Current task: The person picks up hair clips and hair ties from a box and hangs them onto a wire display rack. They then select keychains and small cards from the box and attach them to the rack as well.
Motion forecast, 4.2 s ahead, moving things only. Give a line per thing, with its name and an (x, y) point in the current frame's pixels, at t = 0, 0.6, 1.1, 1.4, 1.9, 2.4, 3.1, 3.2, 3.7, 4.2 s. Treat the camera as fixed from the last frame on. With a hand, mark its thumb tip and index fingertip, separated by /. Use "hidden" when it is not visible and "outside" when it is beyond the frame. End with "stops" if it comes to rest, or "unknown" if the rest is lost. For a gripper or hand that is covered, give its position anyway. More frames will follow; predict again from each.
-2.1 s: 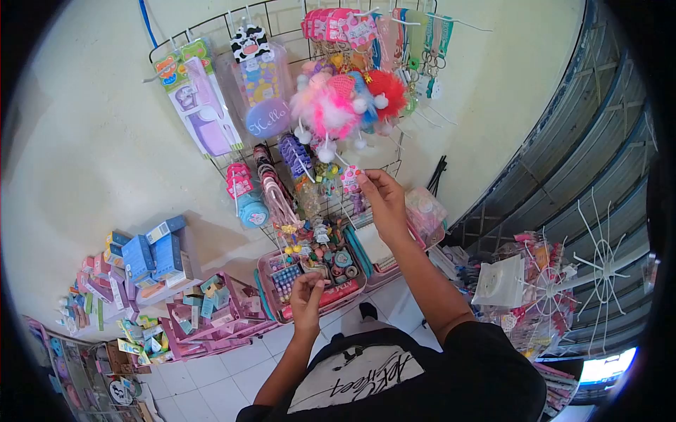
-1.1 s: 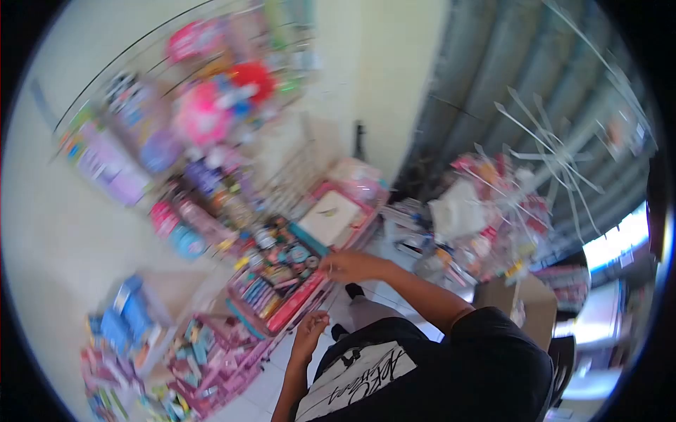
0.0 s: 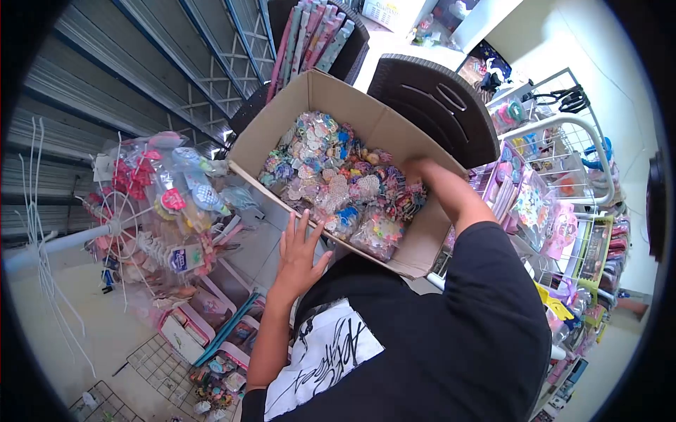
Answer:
hair tie on pink card: hidden hidden (337, 197) (320, 205) (290, 234) (259, 282) (240, 414) (246, 420) outside outside
blue hair tie on pink card: hidden hidden hidden hidden hidden (352, 210) outside outside outside outside
left hand: (328, 254)/(323, 223) (327, 253)/(324, 222) (332, 220)/(321, 197) (322, 217)/(322, 218) (295, 243)/(297, 244) (258, 285)/(266, 282) (246, 411)/(247, 407) (251, 416)/(252, 413) (251, 417)/(253, 416) outside
right hand: (409, 185)/(409, 179) (394, 184)/(395, 178) (348, 203)/(352, 201) (345, 180)/(347, 185) (416, 186)/(417, 179) (357, 208)/(353, 205) outside/(181, 421) outside outside outside

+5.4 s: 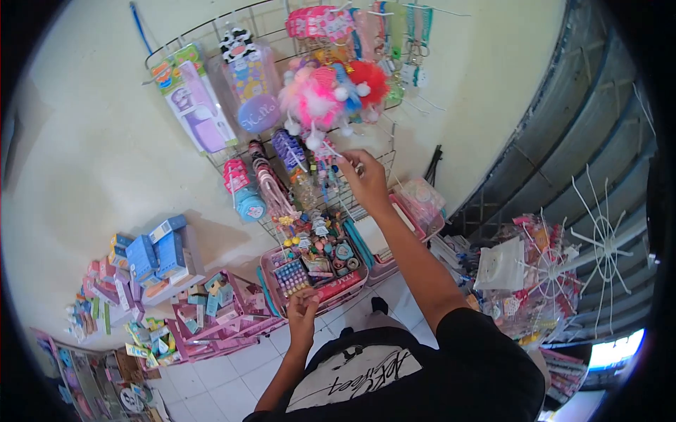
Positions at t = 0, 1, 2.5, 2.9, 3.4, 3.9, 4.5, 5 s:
pale pink hair tie on pink card: hidden hidden (509, 420) (523, 404) (523, 391) (424, 308) (334, 273) (339, 250)
hair tie on pink card: hidden hidden outside (524, 419) (543, 388) (426, 293) (346, 162) (330, 153)
left hand: (317, 298)/(313, 292) (500, 406)/(513, 402) (507, 419)/outside (523, 404)/(518, 408) (528, 386)/(520, 389) (419, 305)/(421, 308) (330, 276)/(333, 274) (332, 252)/(334, 250)
right hand: (342, 163)/(343, 157) outside outside (516, 421)/(513, 421) (537, 388)/(530, 388) (426, 295)/(422, 302) (354, 166)/(349, 170) (342, 164)/(341, 162)

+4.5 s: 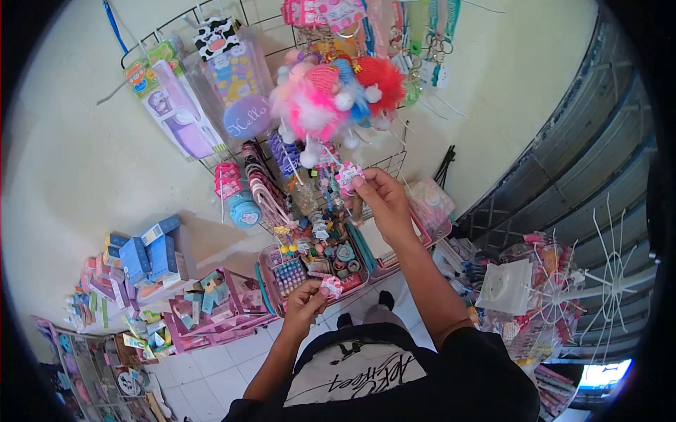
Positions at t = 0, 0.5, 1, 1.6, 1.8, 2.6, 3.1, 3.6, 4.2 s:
pale pink hair tie on pink card: (331, 288) (337, 264) (354, 197) (335, 169) (334, 166) hidden hidden hidden hidden
hair tie on pink card: (349, 177) (331, 162) (331, 160) hidden hidden hidden hidden hidden hidden
left hand: (326, 291)/(330, 289) (330, 266)/(331, 264) (350, 229)/(334, 200) (333, 213)/(304, 174) (334, 222)/(301, 179) (458, 379)/(466, 373) outside/(492, 420) stops
right hand: (359, 179)/(352, 183) (346, 173)/(345, 170) (361, 202)/(358, 200) (344, 170)/(341, 173) (343, 177)/(342, 176) (456, 382)/(456, 383) outside outside outside

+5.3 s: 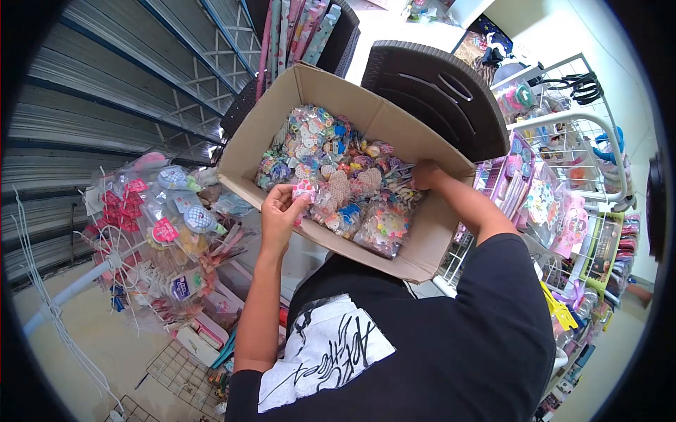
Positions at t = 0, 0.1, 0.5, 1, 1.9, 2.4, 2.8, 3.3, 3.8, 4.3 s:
bright pink hair tie on pink card: (303, 193) (301, 193) (297, 213) (243, 296) (232, 419) (241, 420) (235, 421) outside stops
hair tie on pink card: hidden hidden (413, 173) (271, 193) outside outside outside outside hidden hidden
left hand: (305, 196)/(300, 187) (303, 195)/(300, 189) (293, 208)/(296, 205) (234, 296)/(242, 290) outside/(231, 418) outside/(241, 421) outside outside outside (235, 398)/(232, 390)
right hand: (415, 188)/(419, 177) (415, 189)/(417, 178) (404, 172)/(410, 174) (265, 185)/(268, 186) outside outside outside outside outside (207, 417)/(204, 412)

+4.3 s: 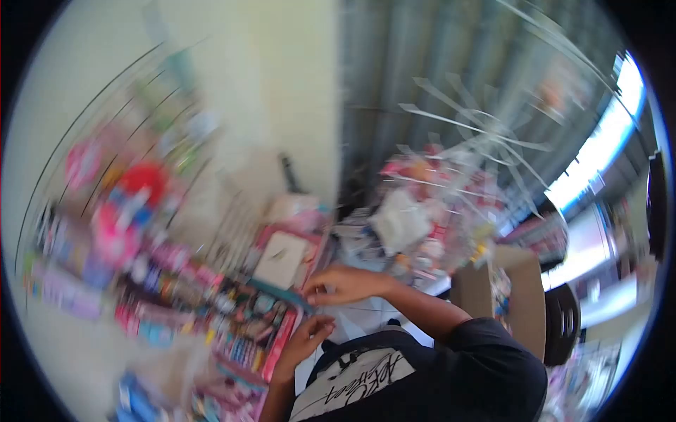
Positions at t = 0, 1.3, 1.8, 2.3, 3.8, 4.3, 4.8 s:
light blue hair ties: hidden hidden (505, 334) (505, 323) (554, 277) (470, 281) (286, 322)
lavender hair ties: hidden hidden hidden hidden (565, 275) (491, 278) (302, 313)
left hand: (332, 330)/(334, 323) (501, 334)/(498, 333) (506, 328)/(508, 324) (506, 326)/(500, 321) (556, 286)/(555, 283) (481, 293)/(478, 287) (298, 322)/(302, 318)
right hand: (315, 302)/(311, 296) (507, 352)/(509, 358) (506, 336)/(505, 338) (507, 354)/(506, 360) (564, 283)/(565, 278) (497, 279)/(497, 269) (310, 311)/(297, 305)

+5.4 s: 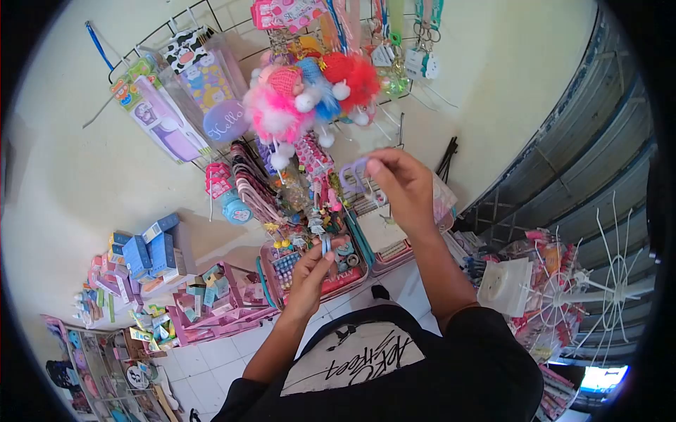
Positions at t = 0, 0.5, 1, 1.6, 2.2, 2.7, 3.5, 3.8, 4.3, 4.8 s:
light blue hair ties: (325, 246) (329, 263) (330, 276) (334, 288) (345, 211) (349, 144) hidden hidden hidden hidden
lavender hair ties: (356, 176) (351, 157) hidden hidden hidden hidden hidden hidden hidden hidden
left hand: (332, 254)/(342, 242) (335, 267)/(343, 259) (335, 282)/(344, 275) (339, 295)/(343, 289) (335, 234)/(333, 229) (323, 277)/(322, 277) (315, 307)/(315, 304) (353, 326)/(352, 317) (443, 401)/(450, 394) (476, 416)/(491, 413)
right hand: (372, 168)/(367, 159) (364, 140)/(363, 131) (341, 148)/(346, 130) (351, 166)/(351, 160) (361, 220)/(364, 210) (351, 159)/(359, 158) (330, 133)/(338, 124) (387, 271)/(388, 260) (485, 421)/(487, 413) outside

